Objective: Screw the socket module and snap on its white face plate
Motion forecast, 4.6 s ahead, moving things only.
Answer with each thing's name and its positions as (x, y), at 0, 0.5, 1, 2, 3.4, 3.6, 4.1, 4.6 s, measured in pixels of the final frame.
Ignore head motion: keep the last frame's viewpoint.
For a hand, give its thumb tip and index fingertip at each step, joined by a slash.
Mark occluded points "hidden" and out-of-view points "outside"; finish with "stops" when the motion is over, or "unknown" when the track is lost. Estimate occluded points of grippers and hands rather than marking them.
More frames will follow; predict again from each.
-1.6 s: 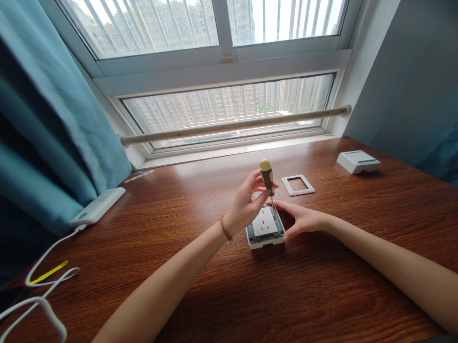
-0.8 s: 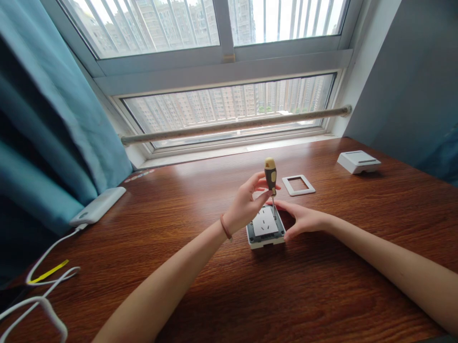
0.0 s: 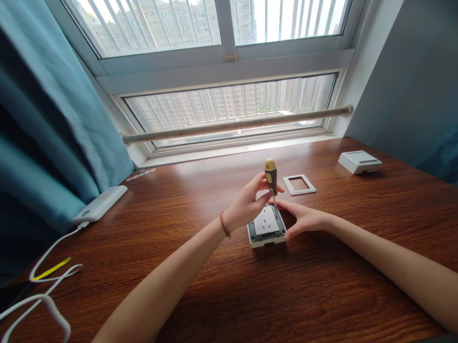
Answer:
left hand: (279, 193)/(282, 180) (279, 196)/(277, 187) (281, 195)/(278, 186) (279, 196)/(276, 188) (279, 193)/(281, 184) stops

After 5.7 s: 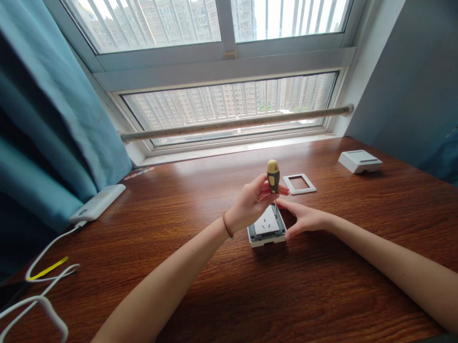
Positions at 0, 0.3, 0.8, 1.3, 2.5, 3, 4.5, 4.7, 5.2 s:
left hand: (282, 197)/(282, 184) (279, 192)/(280, 179) (281, 196)/(272, 188) (280, 195)/(272, 188) (282, 197)/(274, 190) (279, 198)/(279, 186) (281, 197)/(280, 184) (279, 193)/(277, 184) (281, 197)/(277, 190)

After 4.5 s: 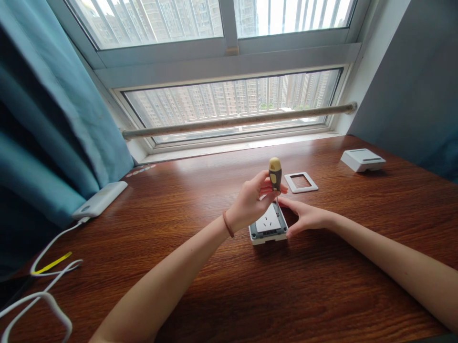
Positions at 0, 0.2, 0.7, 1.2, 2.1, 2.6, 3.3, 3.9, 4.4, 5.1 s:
yellow and black screwdriver: (276, 182) (271, 181) (275, 183) (273, 180) (275, 181) (278, 180) (275, 167) (301, 212) (329, 171) (336, 176)
left hand: (283, 194)/(283, 182) (281, 191)/(280, 182) (283, 195)/(279, 188) (281, 195)/(282, 185) (285, 196)/(281, 188) (284, 197)/(290, 188) (272, 182)/(273, 171) (282, 204)/(291, 201) (262, 224)/(260, 190) (261, 240)/(255, 201)
right hand: (288, 237)/(269, 200) (288, 238)/(269, 199) (287, 238)/(269, 202) (287, 237)/(269, 199) (287, 238)/(268, 200) (287, 237)/(268, 199) (289, 238)/(268, 200) (282, 206)/(273, 191) (320, 174)/(318, 171) (332, 179)/(333, 180)

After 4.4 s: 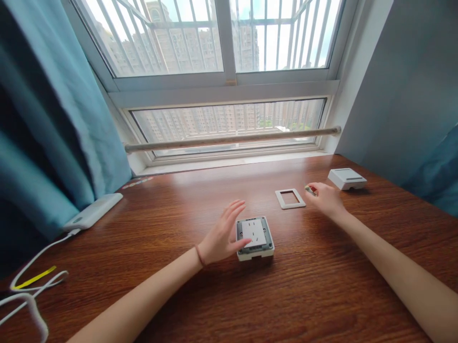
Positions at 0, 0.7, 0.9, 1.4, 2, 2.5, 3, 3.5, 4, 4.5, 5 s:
yellow and black screwdriver: (310, 191) (320, 194) (320, 194) (323, 200) stops
white square face plate: (290, 198) (290, 198) (290, 198) (290, 198) (269, 207) (254, 232) (253, 225) (254, 229) stops
left hand: (250, 239)/(248, 207) (248, 256)/(245, 217) (248, 253)/(244, 217) unknown
right hand: (307, 191)/(305, 189) (319, 196)/(321, 197) (320, 196)/(322, 198) (304, 197)/(302, 193) (280, 215)/(277, 215) (269, 246)/(263, 245) (273, 239)/(270, 205) (274, 243)/(269, 205) (274, 245)/(269, 206) stops

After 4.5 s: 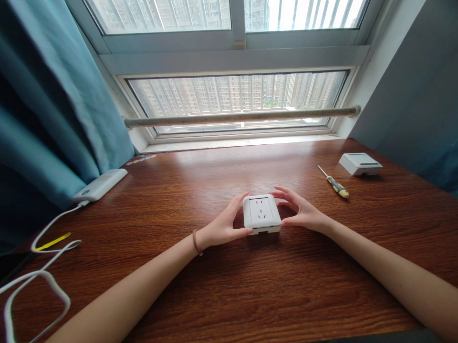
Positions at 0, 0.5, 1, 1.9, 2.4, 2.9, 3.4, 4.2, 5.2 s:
white square face plate: (262, 211) (261, 211) (261, 211) (261, 211) (261, 211) (261, 212) (265, 206) (396, 202) (410, 195)
socket module in white box: (262, 214) (262, 214) (262, 214) (262, 214) (261, 215) (261, 215) (265, 210) (380, 206) (398, 199)
left hand: (253, 231)/(250, 194) (254, 231)/(251, 196) (254, 229)/(253, 197) (255, 231)/(252, 197) (254, 235)/(251, 195) (253, 238)/(247, 190) (254, 233)/(243, 188) (379, 237)/(372, 202) (449, 225)/(385, 197)
right hand: (282, 227)/(275, 188) (282, 227)/(274, 189) (279, 227)/(269, 194) (279, 226)/(270, 194) (280, 229)/(271, 193) (278, 234)/(273, 188) (280, 236)/(269, 191) (392, 228)/(385, 194) (420, 212)/(402, 193)

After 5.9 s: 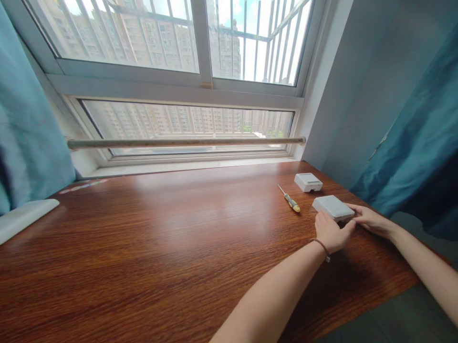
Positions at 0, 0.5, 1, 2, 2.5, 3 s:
yellow and black screwdriver: (290, 200) (290, 200) (288, 196) (306, 204) stops
white square face plate: (334, 207) (329, 199) stops
left hand: (357, 223)/(324, 209) (302, 255)/(299, 230) (191, 235)/(200, 230) (200, 242)/(208, 244) (203, 242)/(210, 245) (204, 244)/(210, 247)
right hand: (348, 220)/(335, 205) (314, 203)/(312, 196) (291, 200)/(289, 201) (303, 183)/(316, 174) (301, 187)/(318, 173) unknown

